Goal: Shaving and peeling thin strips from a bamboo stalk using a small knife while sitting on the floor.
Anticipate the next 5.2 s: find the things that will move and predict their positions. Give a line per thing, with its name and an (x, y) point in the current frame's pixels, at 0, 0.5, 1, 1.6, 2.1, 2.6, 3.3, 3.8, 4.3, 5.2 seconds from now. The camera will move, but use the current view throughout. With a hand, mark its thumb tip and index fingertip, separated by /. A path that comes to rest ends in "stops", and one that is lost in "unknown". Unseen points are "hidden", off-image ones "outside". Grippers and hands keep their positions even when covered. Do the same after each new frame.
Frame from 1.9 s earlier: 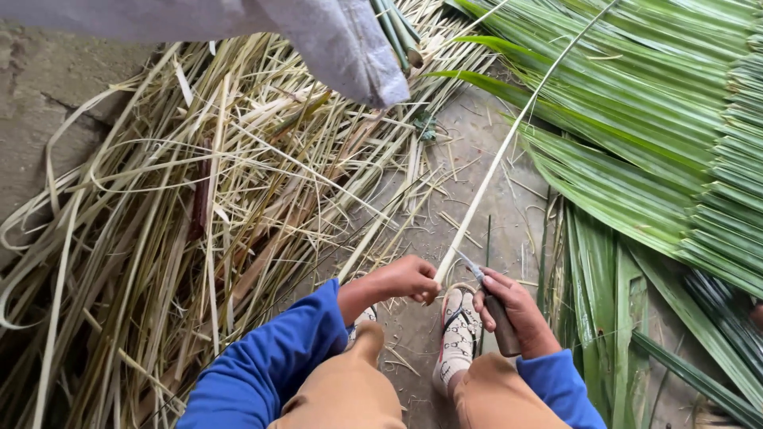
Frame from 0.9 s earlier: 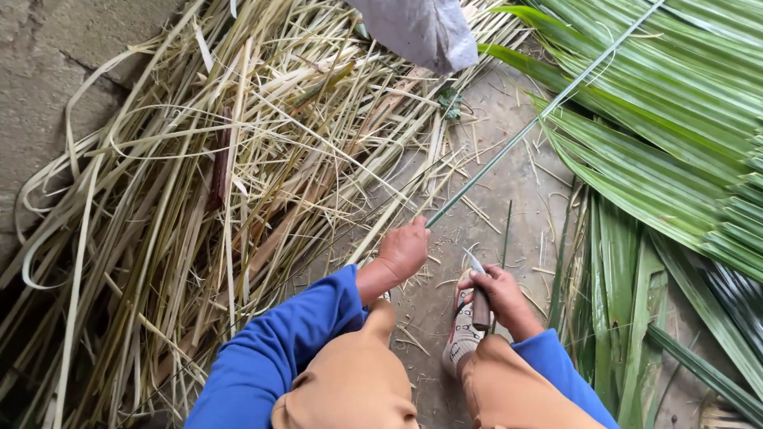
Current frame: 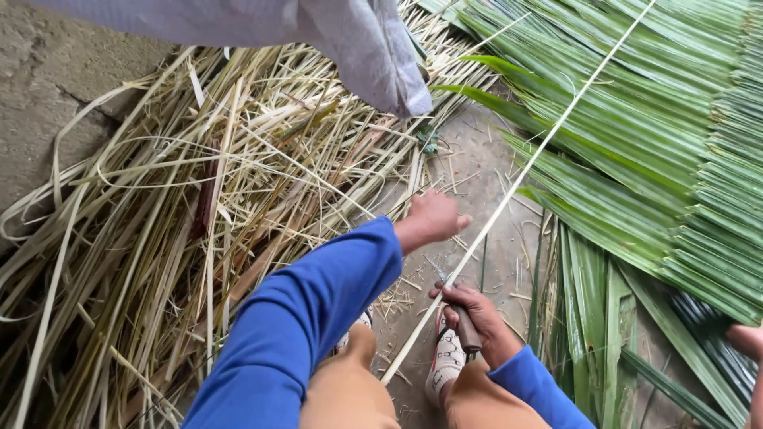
small knife with wooden handle: (459, 312) (483, 310) (504, 254) (499, 265) hidden hidden (478, 319) (453, 306) (446, 311) (438, 283)
long bamboo strip with green skin: (525, 173) (502, 179) (528, 196) (520, 194) (511, 191) (493, 182) (517, 188) (511, 184) (500, 171) (496, 165)
left hand: (467, 221)/(447, 215) (491, 200)/(488, 207) (523, 188)/(534, 197) (516, 188)/(524, 195) (504, 201)/(511, 199) (483, 192)/(489, 190) (506, 191)/(516, 202) (438, 308)/(434, 280) (411, 290)/(409, 279) (391, 277)/(400, 284)
right hand: (446, 286)/(443, 283) (502, 275)/(468, 282) (509, 249)/(498, 269) (499, 257)/(491, 282) (489, 268)/(480, 296) (458, 301)/(461, 321) (479, 272)/(460, 265) (438, 263)/(444, 263) (435, 282)/(427, 283) (431, 259)/(419, 255)

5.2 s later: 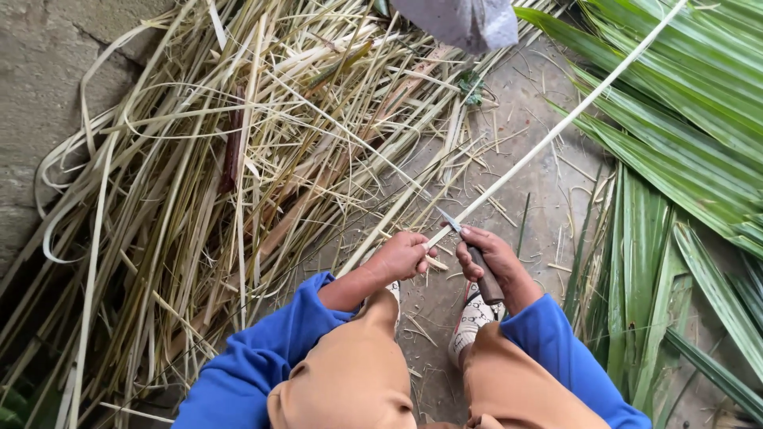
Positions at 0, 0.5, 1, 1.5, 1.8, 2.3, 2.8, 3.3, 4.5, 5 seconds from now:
small knife with wooden handle: (475, 256) (472, 242) (555, 196) (552, 184) (517, 186) (464, 240) (496, 231) (575, 199) (462, 234) (452, 258)
long bamboo strip with green skin: (554, 131) (548, 123) (578, 149) (546, 153) (512, 152) (526, 134) (536, 166) (545, 178) (482, 161) (509, 149)
pale inner bamboo strip: hidden hidden (420, 249) (342, 296) (324, 310) (326, 307) (328, 304) (331, 301) hidden hidden
left hand: (424, 246)/(433, 253) (412, 240)/(423, 247) (360, 285)/(368, 295) (286, 335)/(297, 344) (264, 360)/(271, 371) (422, 241)/(428, 241) (391, 276)/(388, 287) (284, 325)/(280, 340) unknown
right hand: (468, 231)/(456, 225) (462, 214)/(457, 214) (559, 166)/(556, 174) (552, 160)/(548, 158) (515, 161)/(513, 162) (459, 215)/(460, 216) (494, 208)/(495, 211) (579, 174)/(574, 179) (463, 208)/(461, 199) (447, 231)/(445, 223)

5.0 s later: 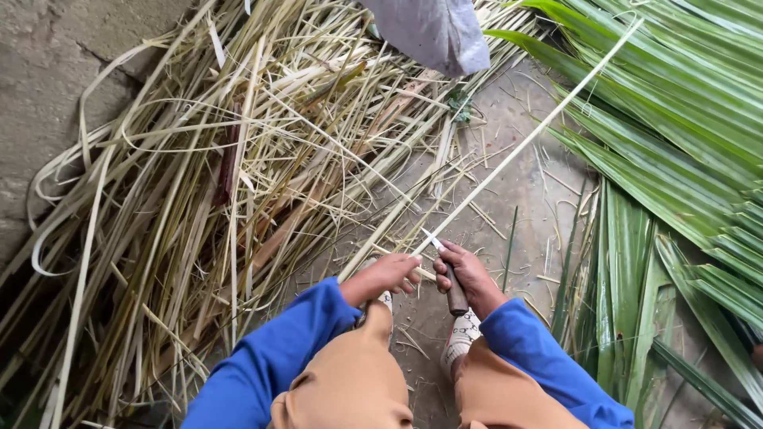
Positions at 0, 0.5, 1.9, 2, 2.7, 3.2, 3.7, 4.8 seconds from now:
small knife with wooden handle: (448, 273) (470, 250) (463, 271) (465, 270) (490, 251) (605, 219) (757, 248) (557, 292)
long bamboo strip with green skin: (501, 167) (488, 190) (491, 179) (492, 181) (499, 203) (486, 248) (485, 220) (407, 239)
pale inner bamboo strip: hidden hidden (259, 309) (263, 297) (270, 289) (288, 282) (410, 335) (98, 89)
left hand: (414, 260)/(414, 269) (381, 292)/(383, 306) (424, 255)/(437, 262) (424, 257)/(433, 268) (414, 278)/(419, 295) (400, 300)/(399, 318) (392, 302)/(403, 311) (195, 122)/(185, 102)
right hand: (443, 247)/(441, 239) (469, 228)/(466, 223) (455, 242)/(454, 233) (457, 243)/(455, 235) (480, 224)/(480, 229) (614, 182)/(602, 179) outside/(762, 183) (560, 271)/(554, 262)

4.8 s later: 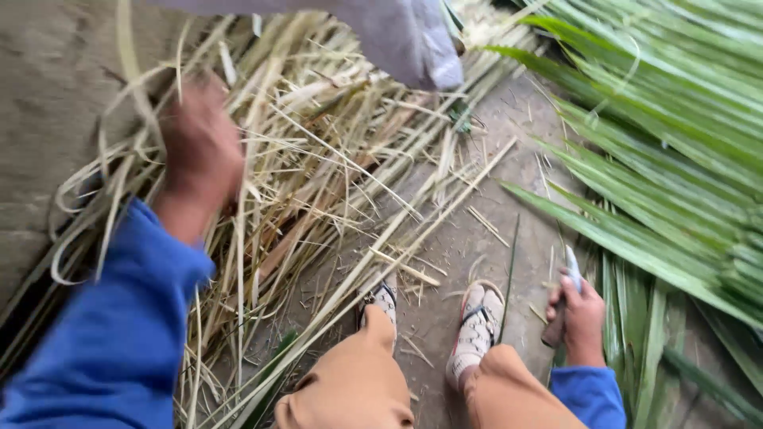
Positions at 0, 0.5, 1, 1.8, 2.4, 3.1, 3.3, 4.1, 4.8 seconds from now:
small knife with wooden handle: (564, 298) (488, 297) (486, 302) (483, 305) (484, 312) (525, 230) (525, 230) (514, 280) (511, 271)
long bamboo strip with green skin: (411, 248) (411, 248) (411, 248) (411, 248) (442, 236) (463, 260) (459, 259) (498, 230) (500, 232)
pale inner bamboo strip: (134, 83) (182, 166) (182, 193) (147, 204) stops
left hand: (216, 119)/(207, 99) (249, 290)/(214, 280) (203, 297)/(194, 292) (359, 267)/(356, 252) (392, 266)/(398, 265) (355, 328)/(361, 326) (404, 303)/(409, 285) (471, 248)/(472, 248) (467, 254)/(468, 256)
right hand: (567, 277)/(562, 268) (483, 299)/(477, 294) (480, 307)/(477, 305) (478, 310)/(478, 303) (481, 319)/(478, 323) (524, 219)/(522, 216) (520, 219)/(522, 214) (513, 253)/(508, 237) (500, 241)/(498, 238)

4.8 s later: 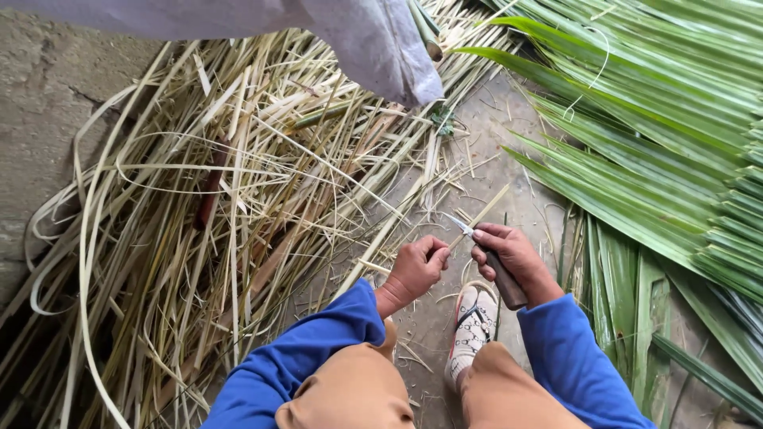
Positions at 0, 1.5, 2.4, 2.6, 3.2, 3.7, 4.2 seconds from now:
small knife with wooden handle: (492, 262) (488, 280) (534, 244) (571, 220) (479, 274) (491, 262) (483, 278)
long bamboo strip with green skin: (471, 226) (476, 229) (457, 237) (442, 237) (463, 236) stops
left hand: (447, 251)/(448, 252) (459, 244)/(462, 243) (440, 253)/(442, 255) (431, 256)/(434, 257) (446, 242)/(452, 252) (448, 243)/(451, 256) (448, 247)/(450, 259)
right hand: (478, 234)/(477, 231) (481, 251)/(470, 236) (540, 188)/(539, 186) (575, 180)/(564, 174) (469, 251)/(460, 241) (489, 232)/(480, 210) (477, 254)/(466, 237)

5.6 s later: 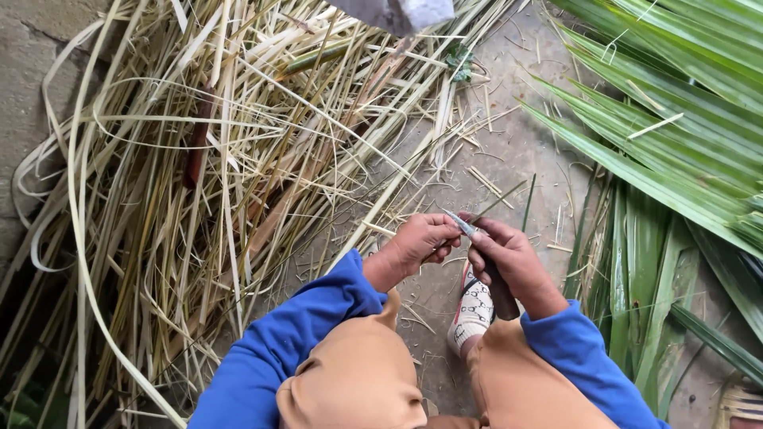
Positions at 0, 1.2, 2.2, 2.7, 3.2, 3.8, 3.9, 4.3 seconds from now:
small knife with wooden handle: (486, 262) (488, 257) (515, 261) (489, 261) (522, 237) (496, 256) (490, 253) (523, 245)
right hand: (479, 234)/(473, 216) (482, 231)/(472, 212) (514, 232)/(510, 207) (482, 230)/(475, 216) (519, 204)/(515, 196) (488, 223)/(484, 208) (481, 222)/(477, 213) (526, 202)/(521, 203)

